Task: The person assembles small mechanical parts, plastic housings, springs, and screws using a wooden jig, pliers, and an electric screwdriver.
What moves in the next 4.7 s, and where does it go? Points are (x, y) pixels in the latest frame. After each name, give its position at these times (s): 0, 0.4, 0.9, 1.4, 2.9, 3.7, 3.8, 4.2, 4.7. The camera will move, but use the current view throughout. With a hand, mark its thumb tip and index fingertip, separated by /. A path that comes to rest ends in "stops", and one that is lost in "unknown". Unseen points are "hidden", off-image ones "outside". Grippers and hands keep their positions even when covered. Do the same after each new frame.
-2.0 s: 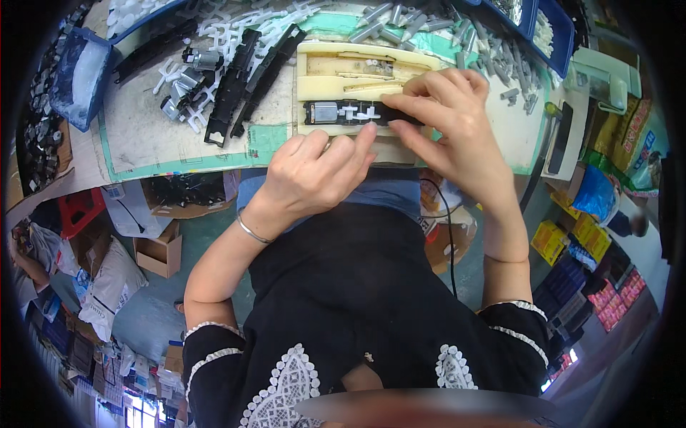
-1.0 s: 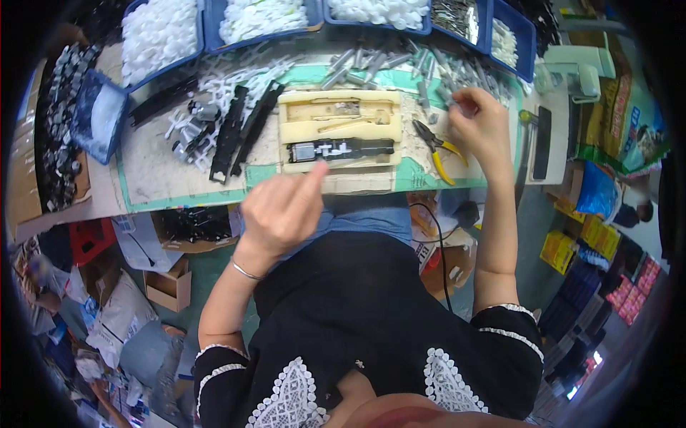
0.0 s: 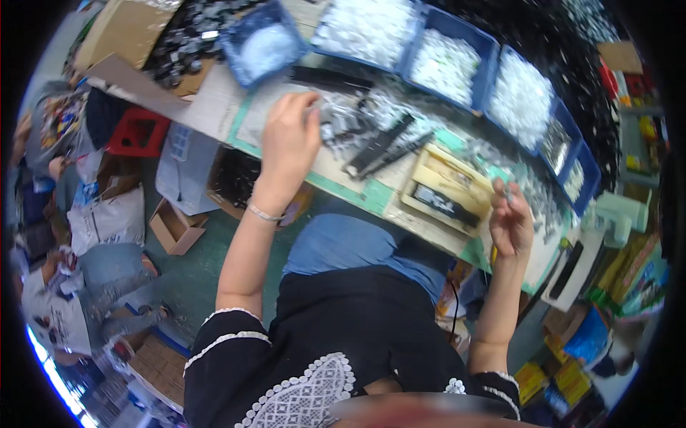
gray plastic damper tube: (507, 193) hidden hidden hidden (493, 189) (449, 172) (449, 174) (437, 209) (456, 187)
white plastic plunger rod: hidden hidden hidden hidden hidden (423, 159) (423, 161) (443, 168) (462, 176)
left hand: (318, 113)/(319, 100) (338, 108)/(338, 98) (340, 118)/(343, 106) (332, 154)/(334, 143) (263, 61)/(270, 58) (404, 156)/(411, 146) (404, 159)/(412, 149) (424, 206)/(432, 180) (455, 201)/(461, 187)
right hand: (511, 200)/(506, 184) (515, 191)/(508, 169) (511, 173)/(510, 159) (501, 188)/(503, 172) (491, 195)/(498, 184) (457, 194)/(463, 174) (457, 195)/(461, 176) (447, 224)/(451, 204) (506, 221)/(511, 216)

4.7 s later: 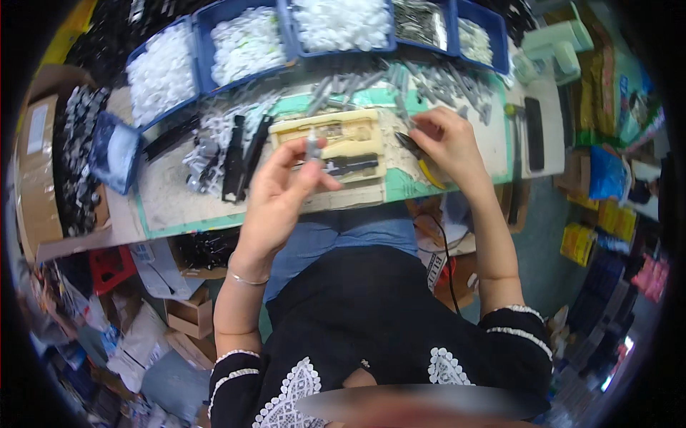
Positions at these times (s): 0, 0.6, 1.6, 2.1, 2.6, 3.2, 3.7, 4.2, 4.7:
gray plastic damper tube: (313, 150) hidden (326, 130) (336, 146) (295, 173) (309, 178) (300, 184) (301, 193) (285, 194)
white plastic plunger rod: (312, 135) hidden hidden hidden (288, 162) (304, 164) (293, 173) (286, 177) (280, 182)
small gray plastic sleeve: hidden hidden hidden hidden hidden hidden (331, 170) (332, 184) (327, 187)
left hand: (317, 165)/(323, 143) (391, 143)/(389, 137) (349, 125)/(351, 131) (361, 141)/(362, 141) (316, 161)/(322, 156) (331, 169)/(339, 160) (317, 174)/(326, 164) (315, 185)/(326, 180) (305, 187)/(318, 188)
right hand: (417, 133)/(420, 124) (416, 112)/(413, 101) (432, 75)/(434, 67) (428, 83)/(428, 77) (439, 102)/(440, 99) (424, 108)/(429, 104) (351, 174)/(349, 169) (338, 196)/(328, 169) (323, 203)/(316, 176)

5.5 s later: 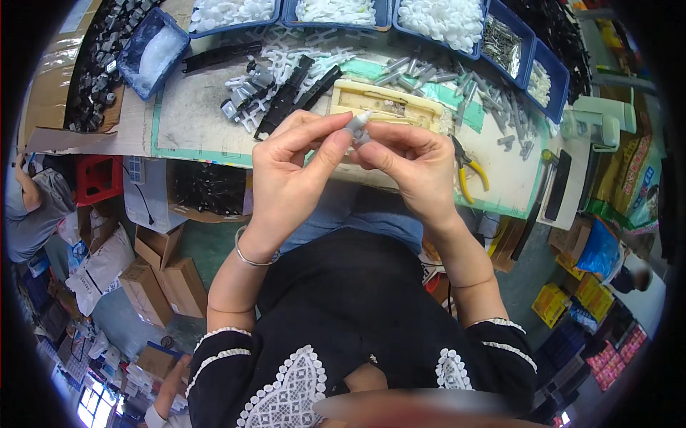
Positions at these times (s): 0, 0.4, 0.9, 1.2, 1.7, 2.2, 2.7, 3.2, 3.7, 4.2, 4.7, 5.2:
gray plastic damper tube: (355, 126) (369, 123) (374, 118) (364, 105) hidden hidden hidden hidden (433, 146) (401, 146) stops
white plastic plunger rod: (364, 116) (372, 111) hidden hidden hidden hidden hidden hidden (416, 143) (388, 144) (392, 142) hidden
left hand: (346, 140)/(352, 116) (350, 138)/(356, 116) (339, 149)/(345, 133) (298, 166)/(297, 143) (334, 162)/(334, 155) (377, 157)/(381, 146) (383, 161)/(387, 153) (385, 163)/(383, 140) (366, 157)/(373, 141) (364, 160)/(375, 142) (352, 154)/(352, 131) (286, 116)/(279, 110)
right hand: (363, 151)/(359, 128) (371, 142)/(370, 125) (379, 123)/(374, 88) (378, 121)/(372, 97) (401, 129)/(394, 101) (431, 141)/(431, 118) (434, 145)/(436, 122) (448, 156)/(453, 134) (439, 163)/(445, 147) (411, 167)/(414, 148) (428, 159)/(438, 136) (414, 143)/(414, 129)

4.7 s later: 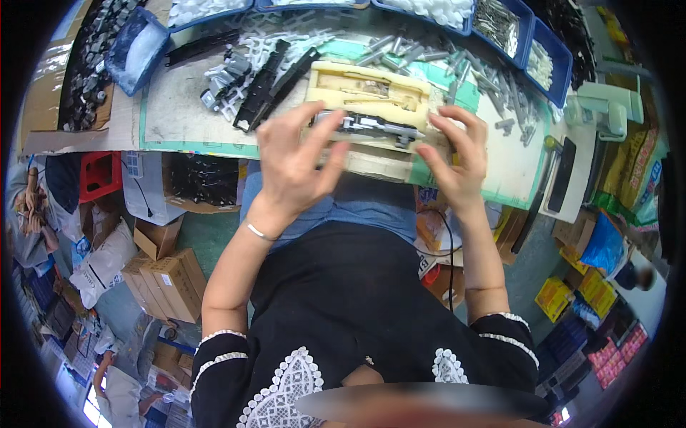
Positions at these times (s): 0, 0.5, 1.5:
long black plastic housing cover: (286, 83) (284, 71) (388, 156)
left hand: (335, 139)/(333, 115) (266, 102)/(258, 96) (360, 179)/(368, 162)
right hand: (419, 144)/(429, 118) (399, 125)/(398, 110) (384, 161)/(392, 148)

